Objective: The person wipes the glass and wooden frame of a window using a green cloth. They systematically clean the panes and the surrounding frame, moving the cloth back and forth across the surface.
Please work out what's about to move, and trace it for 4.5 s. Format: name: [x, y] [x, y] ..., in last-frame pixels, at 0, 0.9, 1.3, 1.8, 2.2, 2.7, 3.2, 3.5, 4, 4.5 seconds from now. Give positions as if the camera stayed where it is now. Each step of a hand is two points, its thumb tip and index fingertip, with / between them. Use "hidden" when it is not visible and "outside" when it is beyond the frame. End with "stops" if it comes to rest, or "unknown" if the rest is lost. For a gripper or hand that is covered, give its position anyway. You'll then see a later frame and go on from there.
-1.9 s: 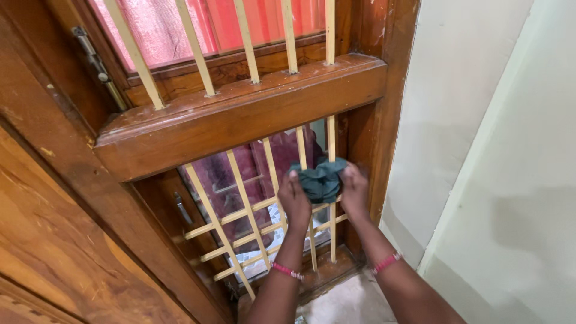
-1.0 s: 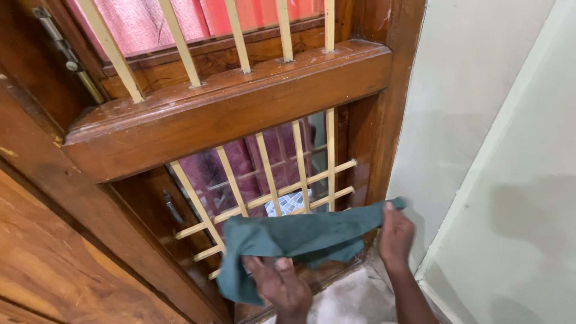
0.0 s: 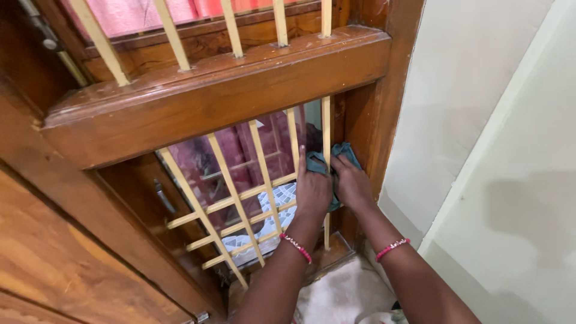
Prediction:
green cloth: [333, 171] [329, 178] [332, 170] [331, 183] [330, 180] [330, 185] [331, 179] stops
left hand: [323, 181]/[317, 183] [318, 185]/[313, 177] [323, 181]/[317, 171] [310, 194]/[305, 186] [316, 193]/[313, 171] [313, 189]/[307, 182] [320, 196]/[321, 167] [311, 204]/[315, 174] [317, 183]/[311, 172] [314, 198]/[308, 181]
right hand: [334, 174]/[328, 156] [334, 182]/[326, 158] [334, 173]/[325, 157] [350, 178]/[332, 156] [342, 175]/[330, 152] [348, 176]/[334, 156] [344, 184]/[331, 159] [344, 169]/[334, 153] [342, 189]/[332, 156] [341, 189]/[334, 159]

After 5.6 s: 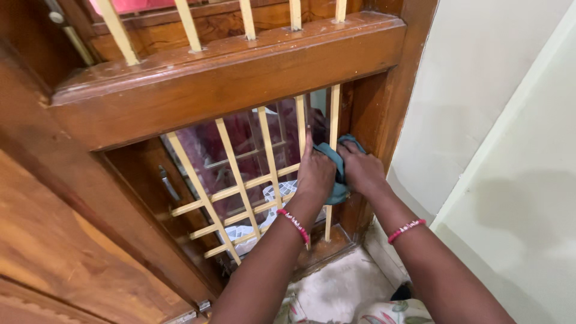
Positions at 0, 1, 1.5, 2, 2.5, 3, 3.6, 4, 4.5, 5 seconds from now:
green cloth: [338, 169] [335, 165] [335, 165] [334, 167] [316, 239] [312, 194] [333, 176] [324, 213] [303, 169] [303, 187]
left hand: [324, 168]/[316, 164] [322, 174]/[314, 167] [322, 179]/[312, 170] [321, 183]/[316, 167] [263, 226]/[259, 220] [285, 198]/[293, 194] [320, 164]/[322, 155] [298, 197]/[297, 186] [299, 178]/[291, 162] [292, 190]/[284, 166]
right hand: [349, 165]/[337, 145] [345, 161]/[345, 145] [341, 167]/[337, 146] [341, 164]/[342, 149] [355, 205]/[357, 206] [347, 173]/[333, 142] [347, 177]/[338, 156] [348, 191]/[356, 184] [315, 174]/[304, 152] [312, 186]/[304, 161]

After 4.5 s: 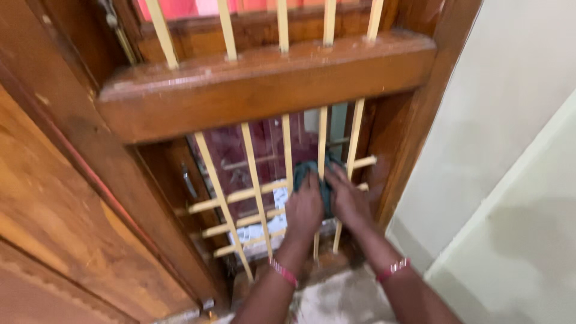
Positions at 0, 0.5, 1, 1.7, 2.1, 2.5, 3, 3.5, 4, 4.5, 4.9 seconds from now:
green cloth: [322, 184] [321, 203] [328, 194] [326, 199] [327, 203] [313, 220] [325, 207] [326, 203] [327, 206] [326, 202] [323, 214]
left hand: [318, 193]/[311, 176] [310, 204]/[303, 179] [315, 200]/[305, 178] [312, 195]/[304, 179] [323, 189]/[312, 187] [272, 221]/[275, 218] [313, 196]/[307, 184] [309, 196]/[314, 173] [306, 203]/[306, 176] [309, 194]/[307, 173] [304, 204]/[303, 180]
right hand: [335, 190]/[325, 167] [330, 202]/[324, 176] [346, 190]/[343, 164] [340, 188]/[333, 166] [342, 192]/[336, 169] [344, 194]/[334, 168] [344, 196]/[334, 168] [334, 199]/[326, 172] [344, 197]/[332, 170] [338, 189]/[335, 165] [344, 198]/[336, 175]

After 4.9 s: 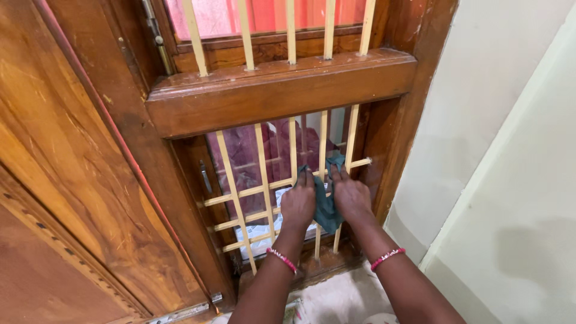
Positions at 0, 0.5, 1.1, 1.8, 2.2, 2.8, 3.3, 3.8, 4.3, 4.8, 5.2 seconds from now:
green cloth: [324, 200] [300, 212] [295, 183] [298, 187] [298, 195] stops
left hand: [307, 191]/[306, 169] [265, 209]/[262, 193] [289, 192]/[285, 167] [288, 191]/[282, 167] [281, 204]/[278, 173] [282, 185]/[282, 169] [285, 206]/[287, 174] [285, 183]/[288, 164] [287, 200]/[286, 172] [286, 201]/[279, 173] [286, 193]/[286, 168]
right hand: [343, 186]/[336, 166] [329, 206]/[326, 186] [309, 184]/[299, 166] [314, 191]/[299, 167] [317, 196]/[310, 168] [316, 183]/[306, 163] [314, 208]/[308, 183] [312, 180]/[299, 160] [316, 196]/[300, 169] [317, 188]/[310, 164] [313, 187]/[298, 167]

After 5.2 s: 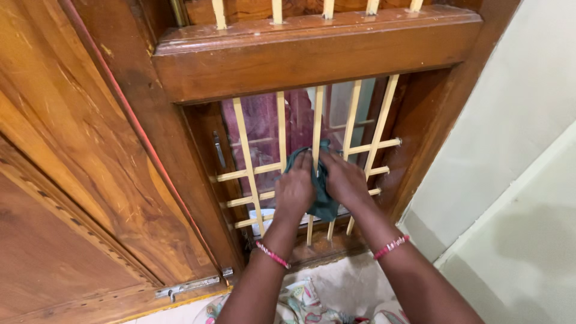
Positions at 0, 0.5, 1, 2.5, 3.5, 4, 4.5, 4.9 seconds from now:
green cloth: [320, 184] [318, 185] [319, 188] [318, 187] [288, 178] [284, 183] [286, 185] [288, 189]
left hand: [304, 178]/[305, 151] [302, 188]/[297, 157] [300, 173]/[299, 151] [290, 186]/[290, 176] [276, 170]/[274, 151] [275, 188]/[269, 157] [274, 191]/[271, 162] [266, 178]/[267, 153]
right hand: [334, 174]/[319, 151] [334, 182]/[331, 153] [333, 169]/[327, 150] [341, 183]/[334, 159] [296, 171]/[286, 155] [298, 182]/[284, 155] [305, 186]/[289, 159] [307, 173]/[294, 153]

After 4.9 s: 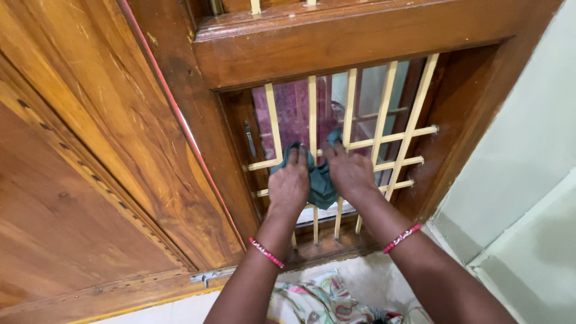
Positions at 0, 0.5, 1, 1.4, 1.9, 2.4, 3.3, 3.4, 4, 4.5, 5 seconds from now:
green cloth: [319, 180] [316, 174] [317, 178] [319, 178] [320, 182] [319, 175] [317, 182] [318, 182] [308, 172] [313, 183] [313, 173]
left hand: [297, 169]/[298, 144] [300, 179]/[304, 149] [293, 168]/[291, 149] [297, 172]/[308, 148] [296, 170]/[294, 148] [304, 161]/[305, 147] [306, 167]/[306, 148] [304, 168]/[308, 150] [300, 174]/[302, 152] [306, 160]/[302, 156] [294, 173]/[294, 154]
right hand: [339, 164]/[326, 144] [333, 174]/[318, 150] [341, 167]/[328, 141] [335, 174]/[318, 145] [348, 177]/[330, 144] [340, 165]/[322, 142] [331, 170]/[317, 150] [329, 166]/[317, 149] [323, 173]/[318, 148] [322, 161]/[318, 149] [331, 174]/[322, 149]

